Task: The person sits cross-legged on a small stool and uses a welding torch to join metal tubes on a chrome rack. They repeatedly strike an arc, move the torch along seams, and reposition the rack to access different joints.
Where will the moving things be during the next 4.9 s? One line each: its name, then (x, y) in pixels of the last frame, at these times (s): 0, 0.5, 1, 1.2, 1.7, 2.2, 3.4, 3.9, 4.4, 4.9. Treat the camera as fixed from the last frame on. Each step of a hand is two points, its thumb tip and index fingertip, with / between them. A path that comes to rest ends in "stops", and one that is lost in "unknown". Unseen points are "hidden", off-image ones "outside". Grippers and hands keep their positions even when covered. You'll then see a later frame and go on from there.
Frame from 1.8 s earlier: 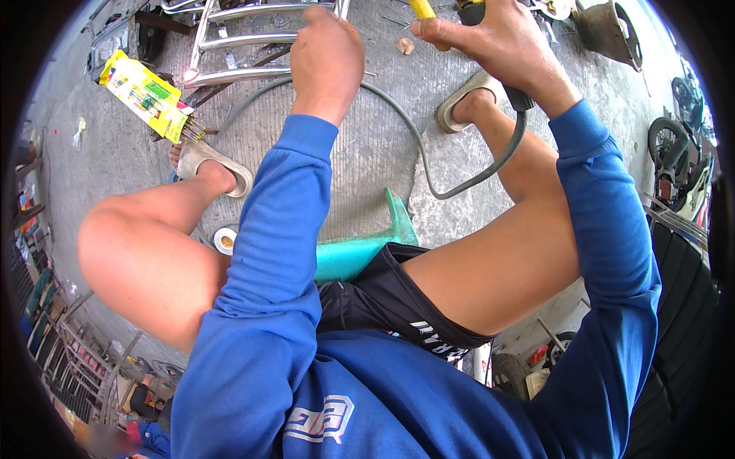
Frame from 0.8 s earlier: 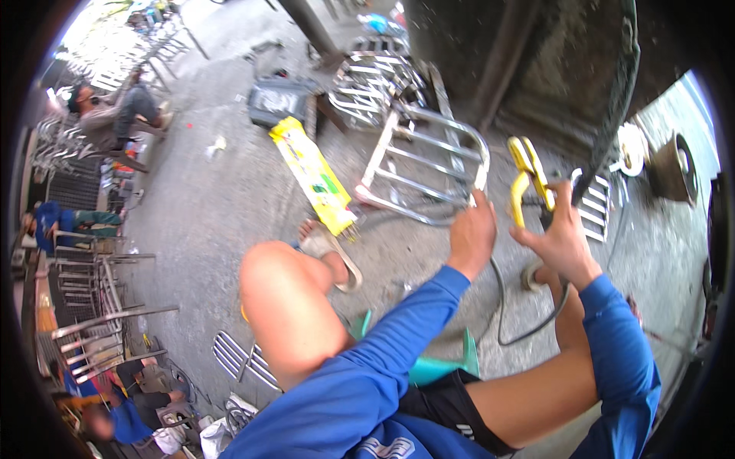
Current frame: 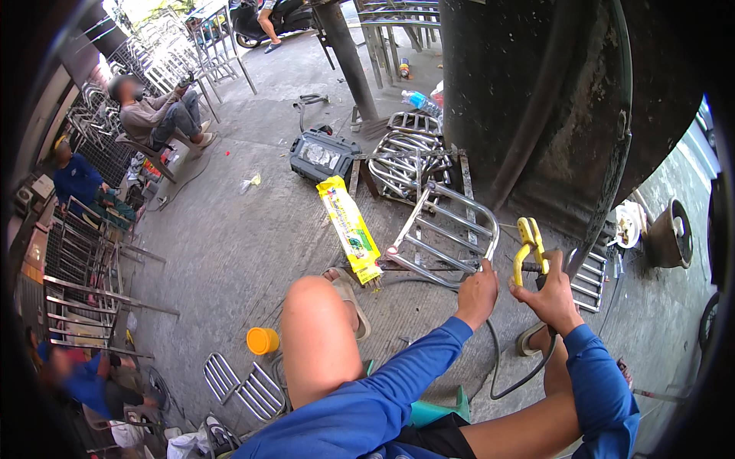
yellow welding electrode holder: (533, 250) (548, 254) (559, 264) (559, 255) (551, 268) (548, 259) (524, 277) (520, 275) stops
left hand: (495, 274)/(484, 268) (492, 282)/(486, 276) (498, 284)/(491, 274) (501, 285)/(494, 274) (494, 293)/(489, 289) (499, 293)/(493, 295) (492, 283)/(486, 280) (490, 290)/(487, 281) (493, 280)/(487, 285) (488, 287)/(486, 281)
right hand: (517, 289)/(547, 258) (533, 281)/(559, 253) (551, 298)/(571, 266) (550, 295)/(572, 259) (531, 304)/(569, 271) (524, 302)/(562, 274) (498, 295)/(540, 277) (497, 297)/(537, 276) stops

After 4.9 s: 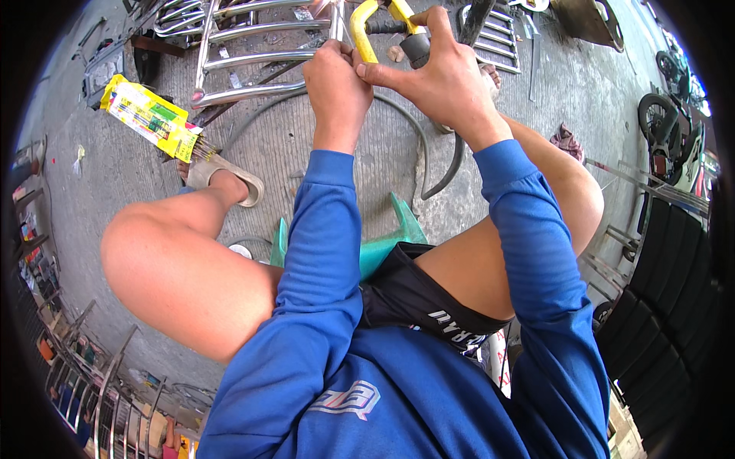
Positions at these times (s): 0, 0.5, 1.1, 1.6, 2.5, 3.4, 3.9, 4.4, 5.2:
yellow welding electrode holder: (395, 25) (397, 31) (389, 18) (387, 19) (392, 17) (392, 17) (392, 17) (397, 10) (404, 9)
thin metal filler rod: (346, 32) (341, 32) (335, 32) (333, 30) hidden hidden hidden (338, 28) (357, 13)
left hand: (357, 65)/(350, 59) (357, 67)/(359, 58) (357, 64)/(350, 63) (354, 64)/(348, 62) (356, 56)/(350, 57) (352, 55)/(348, 56) (349, 56)/(343, 55) (349, 46)/(344, 53) (379, 33)/(380, 35)
right hand: (368, 71)/(423, 25) (362, 73)/(409, 18) (360, 72)/(414, 30) (359, 70)/(413, 29) (363, 70)/(413, 28) (355, 69)/(410, 23) (359, 67)/(410, 27) (364, 58)/(430, 23) (377, 56)/(425, 5)

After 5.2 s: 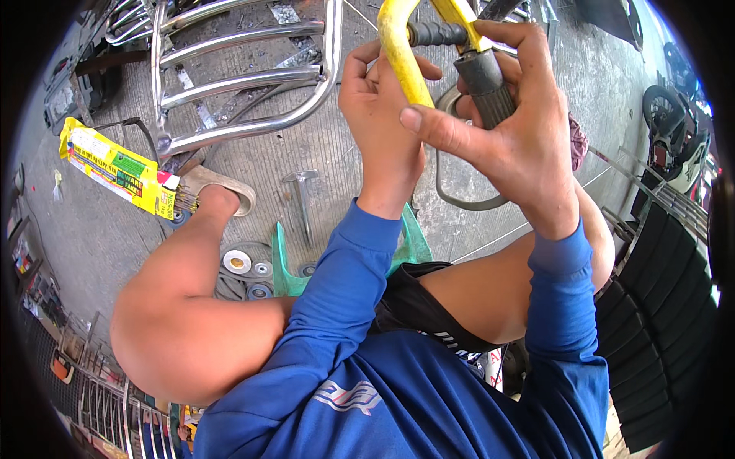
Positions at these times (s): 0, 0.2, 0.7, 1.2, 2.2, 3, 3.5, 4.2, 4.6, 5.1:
yellow welding electrode holder: (446, 34) (436, 31) (426, 27) (419, 25) (410, 18) (416, 21) (408, 19) stops
thin metal filler rod: (363, 16) (359, 11) (352, 5) stops
right hand: (402, 114)/(473, 25) (401, 118)/(469, 35) (396, 111)/(457, 28) (400, 111)/(457, 29) (394, 106)/(452, 33) (388, 104)/(447, 29) (386, 105)/(450, 31) (389, 102)/(452, 20) (389, 106)/(449, 32) (388, 103)/(446, 24)

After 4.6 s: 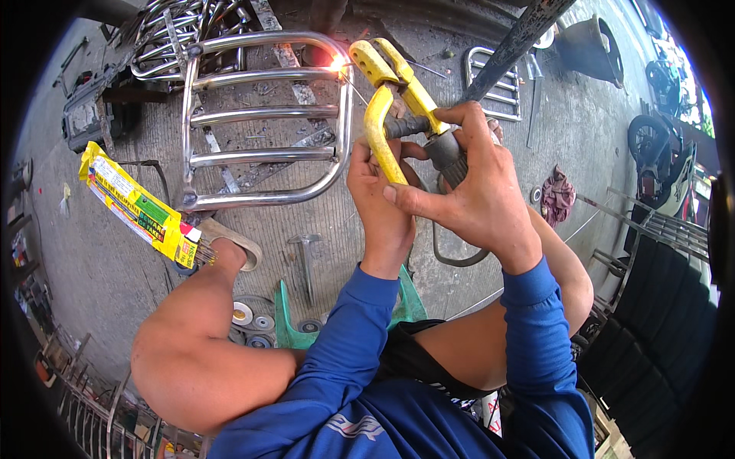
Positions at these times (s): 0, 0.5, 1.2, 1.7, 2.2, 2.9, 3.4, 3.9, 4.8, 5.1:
thin metal filler rod: (358, 94) (359, 94) (359, 94) (358, 95) (372, 77) (346, 111) stops
left hand: (391, 136)/(393, 130) (398, 140)/(396, 142) (391, 135)/(391, 137) (394, 138)/(393, 135) (396, 144)/(391, 144) (354, 148)/(348, 158) (352, 146)/(347, 152) stops

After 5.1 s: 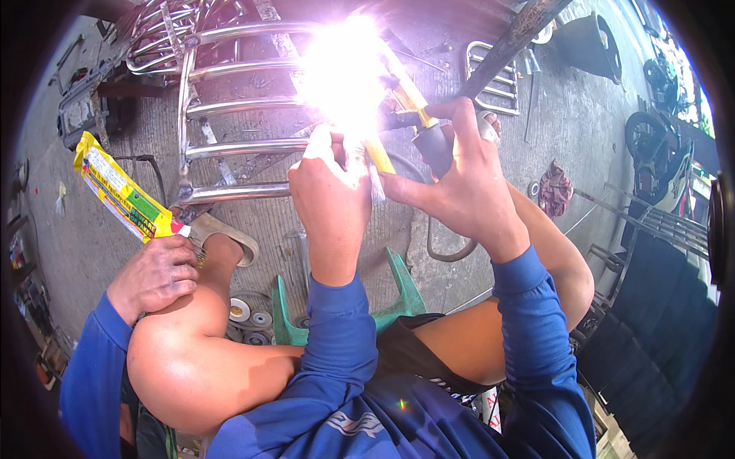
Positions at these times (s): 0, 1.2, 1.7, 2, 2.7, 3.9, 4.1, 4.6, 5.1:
left hand: (352, 138)/(345, 142) (350, 134)/(348, 144) (361, 131)/(352, 144) (376, 132)/(359, 134) (363, 138)/(357, 145) (347, 134)/(344, 144) (341, 137)/(337, 140) (342, 130)/(335, 150) (340, 125)/(335, 146)
right hand: (387, 180)/(430, 114) (384, 175)/(442, 113) (397, 178)/(439, 124) (411, 163)/(446, 119) (404, 169)/(444, 119) (384, 184)/(433, 119) (382, 184)/(429, 116) (386, 170)/(434, 116) (378, 174)/(425, 117)

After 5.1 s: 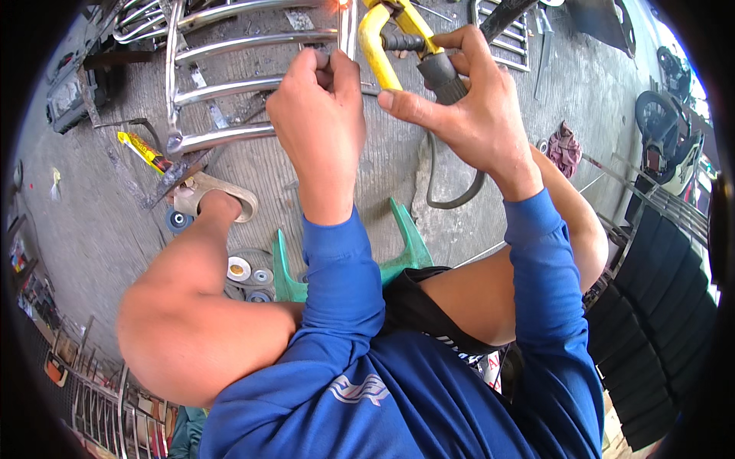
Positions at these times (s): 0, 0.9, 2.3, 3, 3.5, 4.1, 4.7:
yellow welding electrode holder: (404, 39) (399, 37) (400, 41) (395, 41) (391, 41) (429, 3) (477, 71)
thin metal filler rod: (339, 28) (341, 31) hidden hidden hidden (293, 21) hidden
left hand: (342, 55)/(335, 79) (343, 57)/(336, 77) (345, 66)/(326, 59) (344, 56)/(330, 53) (315, 63)/(301, 70) (297, 55)/(292, 73) outside
right hand: (386, 104)/(438, 49) (388, 105)/(435, 50) (381, 104)/(430, 57) (378, 100)/(428, 54) (374, 106)/(424, 54) (402, 60)/(462, 26) (447, 100)/(499, 38)

